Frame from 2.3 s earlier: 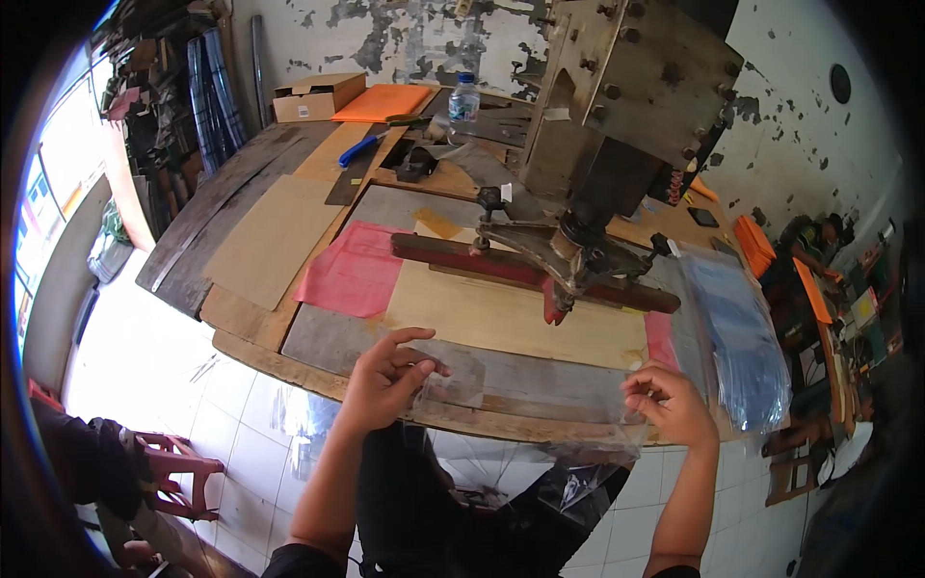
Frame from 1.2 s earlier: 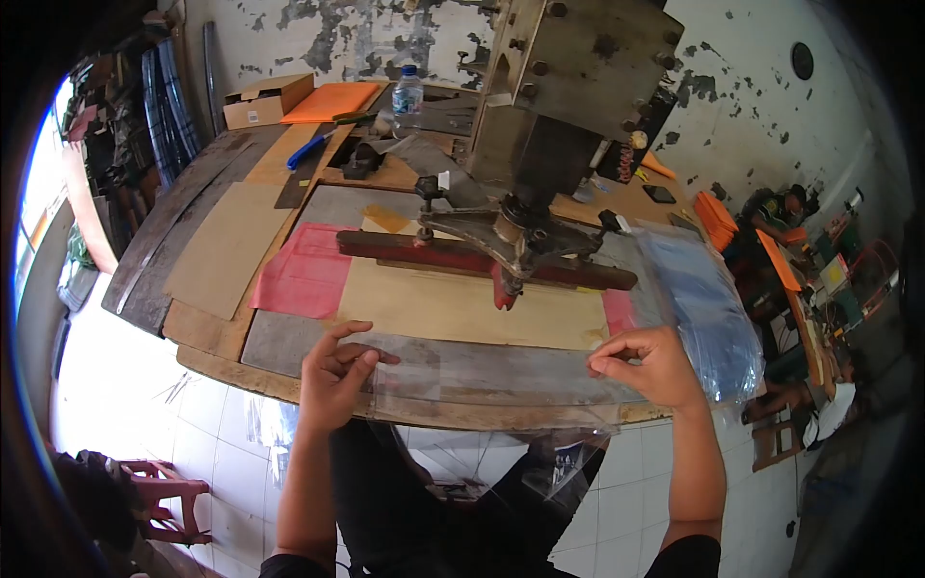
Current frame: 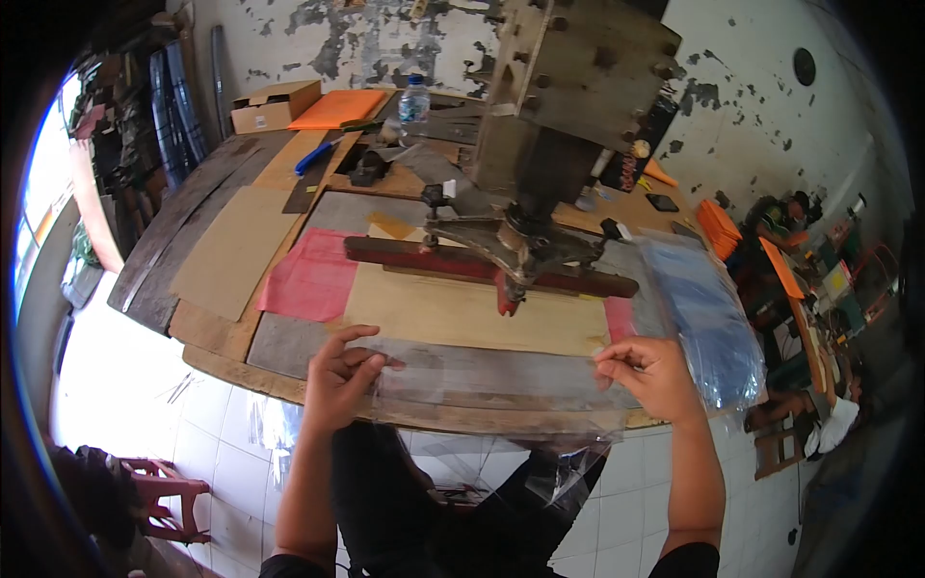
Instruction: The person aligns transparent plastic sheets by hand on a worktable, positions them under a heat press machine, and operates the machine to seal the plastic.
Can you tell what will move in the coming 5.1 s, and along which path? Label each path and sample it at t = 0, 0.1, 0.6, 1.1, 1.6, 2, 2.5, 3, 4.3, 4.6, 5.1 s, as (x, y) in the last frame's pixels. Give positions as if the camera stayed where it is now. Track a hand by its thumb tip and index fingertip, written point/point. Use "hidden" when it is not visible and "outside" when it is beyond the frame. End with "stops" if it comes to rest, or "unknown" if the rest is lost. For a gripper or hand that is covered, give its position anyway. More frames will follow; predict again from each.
transparent plastic sheet: (496, 410) (492, 409) (480, 412) (498, 391) (495, 395) (495, 384) (507, 370) (506, 362) (497, 364) (497, 366) (505, 383)
left hand: (377, 360)/(372, 331) (380, 360)/(375, 331) (385, 360)/(388, 337) (408, 312)/(403, 288) (412, 312)/(411, 307) (408, 314)/(415, 304) (421, 304)/(427, 294) (423, 299)/(428, 288) (413, 319)/(422, 291) stops
right hand: (603, 368)/(599, 361) (601, 368)/(600, 361) (593, 357)/(589, 348) (574, 324)/(575, 318) (566, 320)/(567, 316) (579, 335)/(569, 320) (585, 322)/(576, 307) (585, 321)/(576, 304) (585, 319)/(584, 314) (583, 315)/(580, 308) (585, 318)/(580, 307)

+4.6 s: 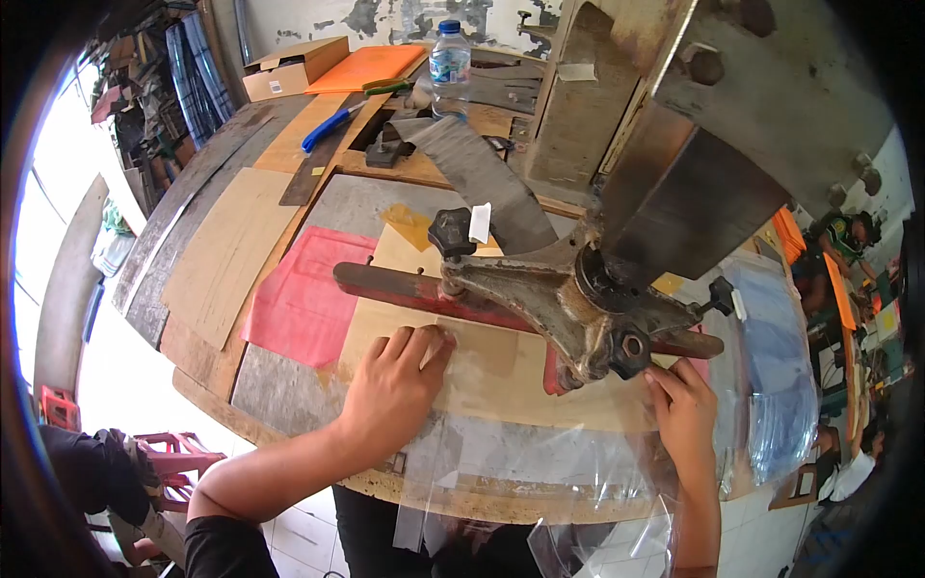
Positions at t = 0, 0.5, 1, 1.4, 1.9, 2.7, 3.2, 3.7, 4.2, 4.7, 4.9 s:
transparent plastic sheet: (532, 451) (538, 466) (549, 468) (542, 489) (533, 487) (542, 486) stops
left hand: (428, 379)/(444, 342) (433, 375)/(445, 346) (419, 401)/(432, 372) (375, 450)/(373, 430) (367, 447)/(368, 436) stops
right hand: (654, 381)/(652, 370) (656, 385)/(652, 368) (671, 406)/(664, 388) (719, 446)/(707, 436) stops

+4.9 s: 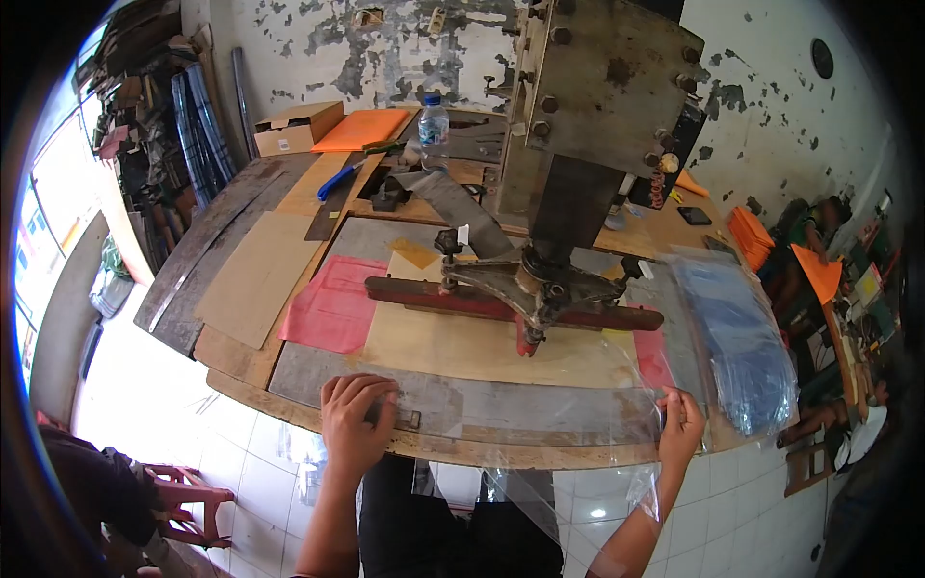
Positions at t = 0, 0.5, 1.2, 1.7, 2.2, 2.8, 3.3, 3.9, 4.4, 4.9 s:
transparent plastic sheet: (529, 428) (529, 427) (527, 426) (524, 429) (514, 435) (529, 439) (506, 434) (497, 418) (495, 420) (491, 423)
left hand: (390, 397)/(392, 389) (391, 397)/(392, 388) (391, 397)/(391, 388) (387, 398)/(388, 389) (389, 401)/(387, 392) (395, 403)/(389, 389) (389, 406)/(418, 388) (384, 383)/(391, 369) stops
right hand: (673, 393)/(665, 392) (673, 392)/(666, 390) (672, 393)/(664, 391) (669, 392)/(661, 391) (638, 389)/(639, 387) (669, 441)/(672, 436) (640, 428)/(648, 421) (621, 426)/(634, 419) stops

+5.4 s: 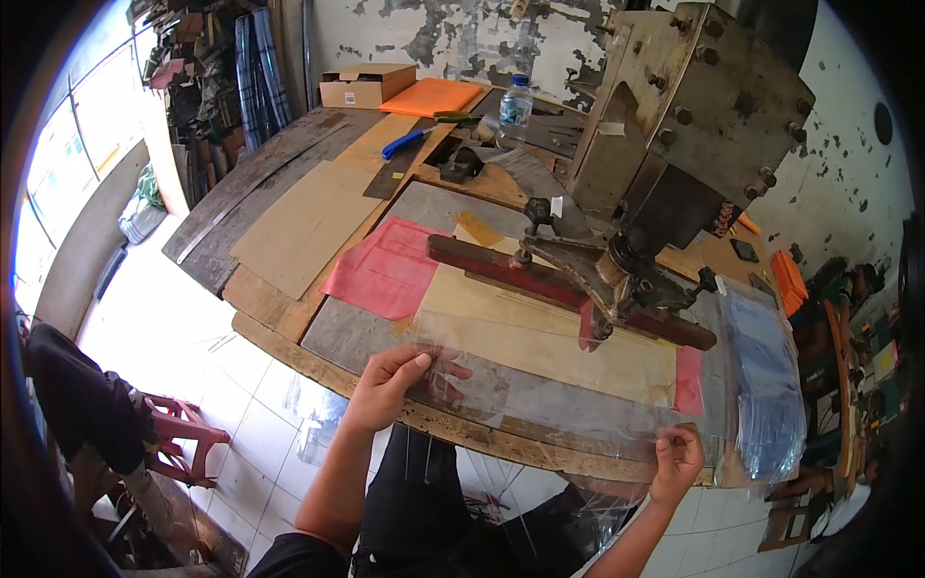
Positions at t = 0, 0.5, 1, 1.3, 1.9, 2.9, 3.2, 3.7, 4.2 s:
left hand: (423, 356)/(450, 350) (431, 359)/(451, 352) (436, 362)/(452, 353) (431, 361)/(453, 351) (435, 366)/(453, 350) (420, 353)/(437, 366) (424, 357)/(432, 382) (421, 354)/(430, 376) (426, 358)/(429, 371)

